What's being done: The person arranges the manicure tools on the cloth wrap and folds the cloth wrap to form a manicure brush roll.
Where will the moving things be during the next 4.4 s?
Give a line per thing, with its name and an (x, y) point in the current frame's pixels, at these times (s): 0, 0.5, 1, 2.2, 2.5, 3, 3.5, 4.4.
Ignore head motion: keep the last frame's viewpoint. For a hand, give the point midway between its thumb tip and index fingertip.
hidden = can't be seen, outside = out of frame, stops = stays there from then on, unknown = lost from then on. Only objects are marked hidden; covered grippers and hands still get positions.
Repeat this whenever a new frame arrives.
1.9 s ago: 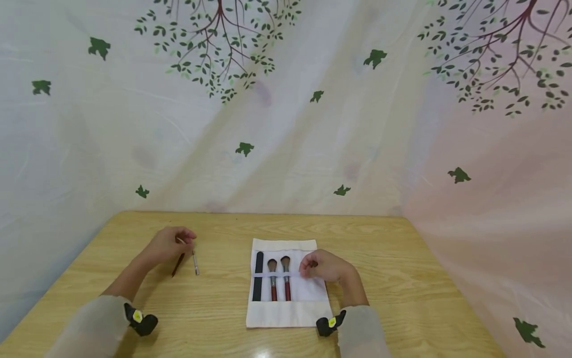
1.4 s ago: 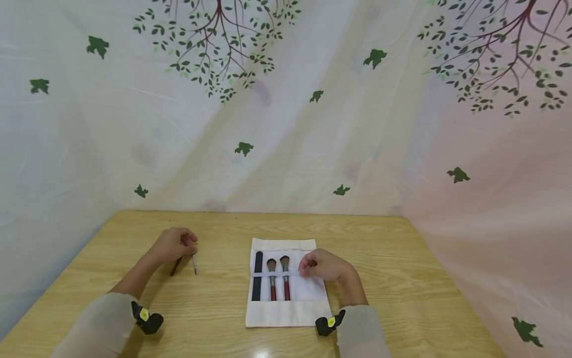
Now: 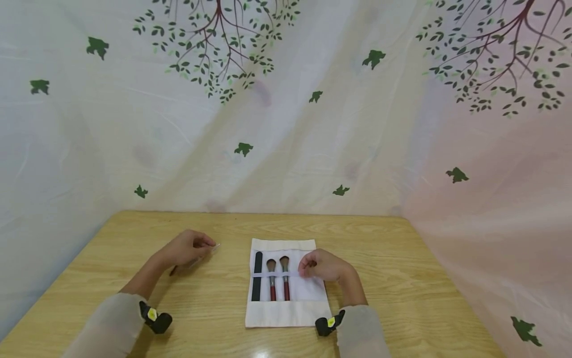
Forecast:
slim silver-pink manicure tool: (208, 253) (215, 260) (246, 245) (290, 247) (290, 247) (292, 250) (292, 252) (296, 264)
left hand: (214, 249) (226, 248) (248, 236) (290, 232) (289, 231) (292, 233) (294, 237) (297, 246)

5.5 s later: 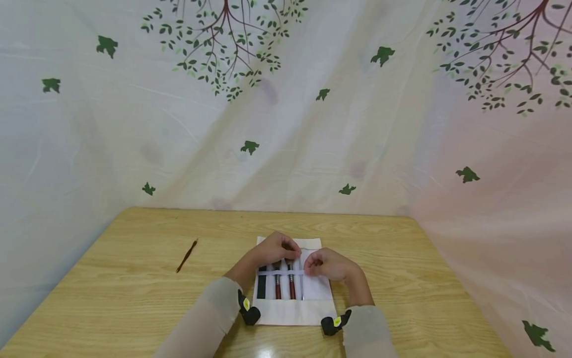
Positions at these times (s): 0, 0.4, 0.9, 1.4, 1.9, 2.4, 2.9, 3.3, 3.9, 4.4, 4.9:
left hand: (301, 254) (301, 261) (301, 262) (301, 262) (301, 263) (300, 263) (302, 255) (278, 236) (223, 232) (188, 239) (195, 247)
right hand: (309, 272) (309, 272) (311, 265) (314, 259) (317, 271) stops

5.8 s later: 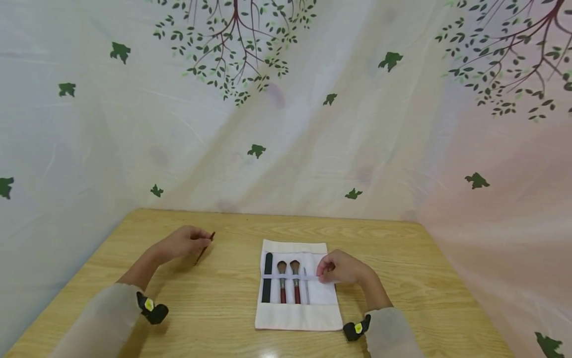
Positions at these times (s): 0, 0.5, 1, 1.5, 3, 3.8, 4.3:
thin red nail brush: (205, 249) (244, 234) (280, 238) (299, 242) (312, 257) (312, 260) (313, 266)
left hand: (213, 240) (246, 227) (281, 231) (299, 236) (311, 243) (313, 247) (315, 251)

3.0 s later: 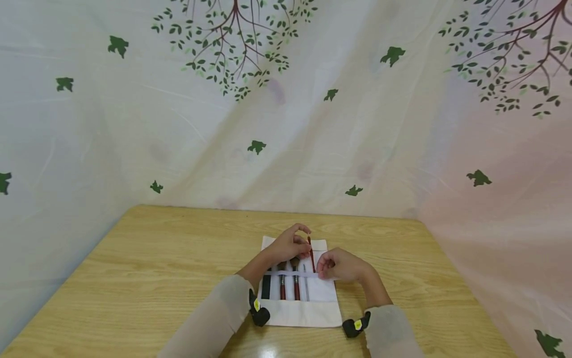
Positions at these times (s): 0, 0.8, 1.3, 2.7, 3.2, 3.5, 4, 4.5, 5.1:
thin red nail brush: (312, 255) (312, 257) (313, 263) (315, 282) (315, 282) (295, 259) stops
left hand: (311, 240) (313, 244) (315, 248) (314, 261) (315, 260) (314, 253) (298, 238) (272, 245) (267, 250)

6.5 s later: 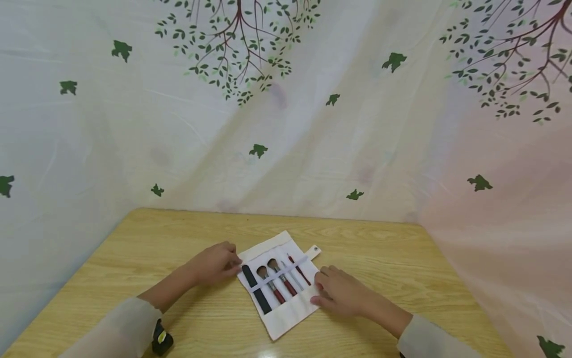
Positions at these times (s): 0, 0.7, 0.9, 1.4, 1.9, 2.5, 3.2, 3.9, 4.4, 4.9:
white cloth wrap: (282, 283) (286, 281) (287, 281) (287, 281) (288, 279) (289, 280) (288, 282) (289, 279) (289, 273) (289, 272)
left hand: (241, 267) (241, 288) (247, 280) (253, 271) (254, 281) (254, 289) (249, 308) (252, 305) (254, 280) (258, 265)
right hand: (317, 295) (324, 277) (320, 280) (308, 290) (314, 282) (314, 281) (323, 311) (326, 302) (327, 284) (327, 274)

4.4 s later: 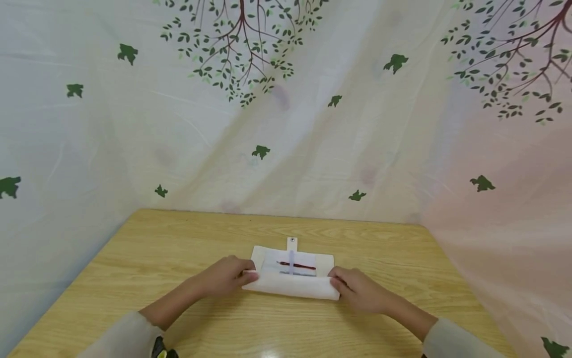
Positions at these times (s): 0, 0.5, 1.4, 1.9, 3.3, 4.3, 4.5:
left hand: (256, 280) (260, 265) (260, 264) (262, 266) (260, 280) (260, 268) (261, 258)
right hand: (330, 284) (329, 274) (328, 267) (328, 270) (322, 287) (324, 273) (325, 265)

